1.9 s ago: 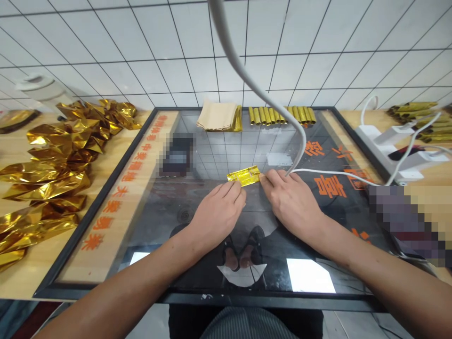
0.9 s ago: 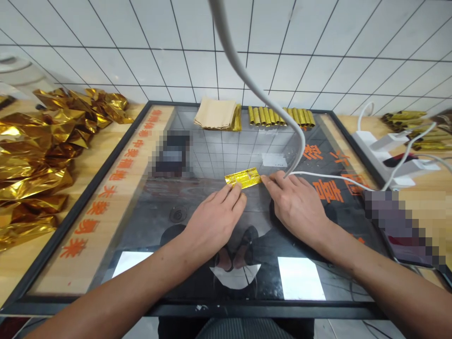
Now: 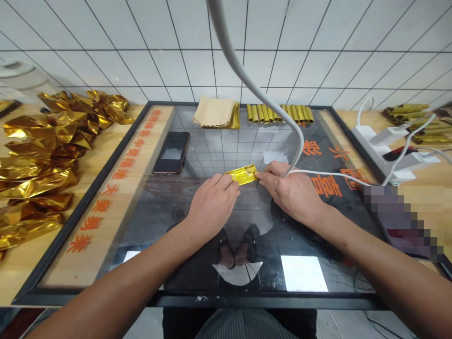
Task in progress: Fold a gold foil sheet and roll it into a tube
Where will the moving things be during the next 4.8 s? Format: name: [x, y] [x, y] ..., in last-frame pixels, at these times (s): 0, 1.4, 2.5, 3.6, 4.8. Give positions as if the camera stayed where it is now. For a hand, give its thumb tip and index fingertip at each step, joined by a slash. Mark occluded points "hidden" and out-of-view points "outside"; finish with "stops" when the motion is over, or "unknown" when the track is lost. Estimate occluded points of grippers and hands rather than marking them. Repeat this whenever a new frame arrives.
folded gold foil sheet: [242, 175] [240, 178] [246, 182] [249, 185] [249, 187]
left hand: [238, 191]/[235, 190] [231, 203]/[233, 191] [251, 204]/[246, 194] [239, 197]/[238, 199] [235, 195]/[232, 201]
right hand: [262, 178]/[260, 178] [264, 193]/[253, 183] [272, 190]/[257, 182] [267, 190]/[263, 193] [268, 189]/[264, 192]

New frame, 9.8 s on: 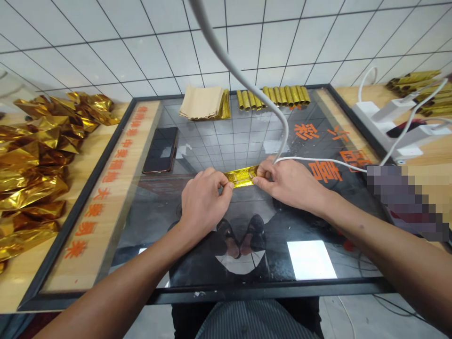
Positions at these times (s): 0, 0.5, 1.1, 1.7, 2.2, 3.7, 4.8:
left hand: [226, 184]/[224, 191] [225, 186]/[223, 190] [223, 186]/[222, 191] [231, 191]/[229, 189] [236, 193]/[235, 192] [238, 193]/[235, 196] [227, 188]/[228, 189]
right hand: [258, 178]/[261, 181] [259, 178]/[263, 179] [263, 178]/[267, 179] [262, 181]/[266, 182] [261, 188]/[255, 185] [260, 188]/[257, 187] [261, 183]/[261, 186]

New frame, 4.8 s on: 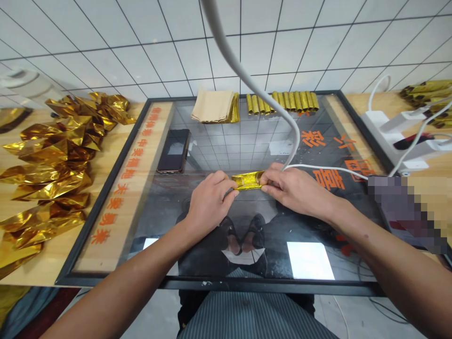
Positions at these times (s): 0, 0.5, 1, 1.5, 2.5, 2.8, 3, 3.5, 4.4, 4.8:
right hand: [266, 187]/[265, 189] [266, 187]/[265, 190] [267, 185]/[266, 189] [264, 181]/[265, 184] stops

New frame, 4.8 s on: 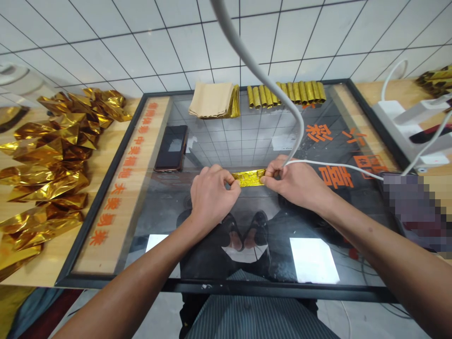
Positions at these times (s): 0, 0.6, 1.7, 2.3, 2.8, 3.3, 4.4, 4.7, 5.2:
left hand: [233, 182]/[231, 190] [233, 182]/[230, 186] [252, 202]/[249, 193] [252, 203]/[255, 189] [253, 204]/[253, 194] [250, 208]/[249, 189] [244, 203]/[243, 188] [244, 203]/[242, 187] [246, 188]/[243, 180]
right hand: [265, 178]/[269, 181] [266, 178]/[269, 181] [268, 179]/[271, 178] [272, 175]/[272, 176] [270, 197]/[254, 185] [274, 200]/[257, 186] [273, 196]/[258, 188] [275, 178]/[268, 175] [266, 191]/[265, 191]

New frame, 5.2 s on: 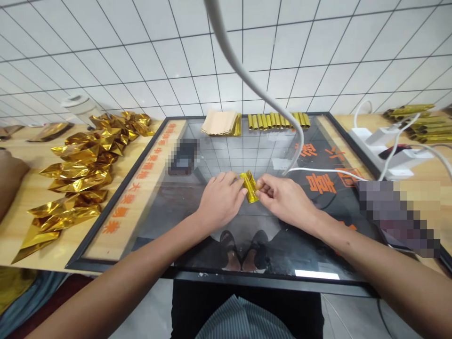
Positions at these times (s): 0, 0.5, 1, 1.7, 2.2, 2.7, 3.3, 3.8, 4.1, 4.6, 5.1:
left hand: [244, 190]/[242, 185] [247, 191]/[254, 183] [251, 189]/[246, 190] [247, 203]/[247, 201] [245, 200]/[247, 203] [242, 196]/[244, 203] [242, 196]/[242, 200] [241, 196]/[239, 201] stops
right hand: [261, 193]/[260, 193] [271, 184]/[261, 180] [268, 191]/[262, 196] [266, 196]/[261, 200] [268, 195]/[262, 199] [265, 189]/[266, 194] [265, 189]/[265, 192] [265, 189]/[268, 192] stops

